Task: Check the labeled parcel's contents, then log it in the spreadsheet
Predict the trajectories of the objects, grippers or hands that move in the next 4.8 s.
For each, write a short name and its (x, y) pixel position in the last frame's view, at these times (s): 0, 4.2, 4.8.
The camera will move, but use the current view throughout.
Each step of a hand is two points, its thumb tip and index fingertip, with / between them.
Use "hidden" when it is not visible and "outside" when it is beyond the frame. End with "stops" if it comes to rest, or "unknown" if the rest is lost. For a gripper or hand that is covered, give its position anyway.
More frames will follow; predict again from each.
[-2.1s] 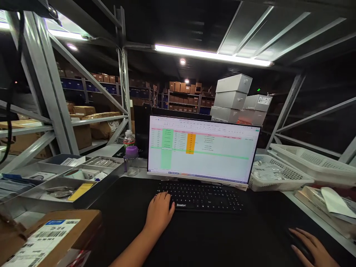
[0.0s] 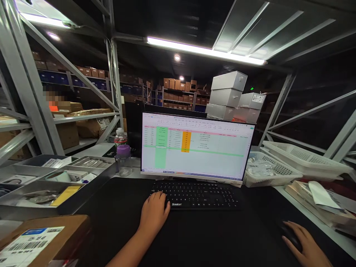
left hand: (165, 200)/(165, 197) (170, 211)/(167, 197) (170, 211)/(166, 197)

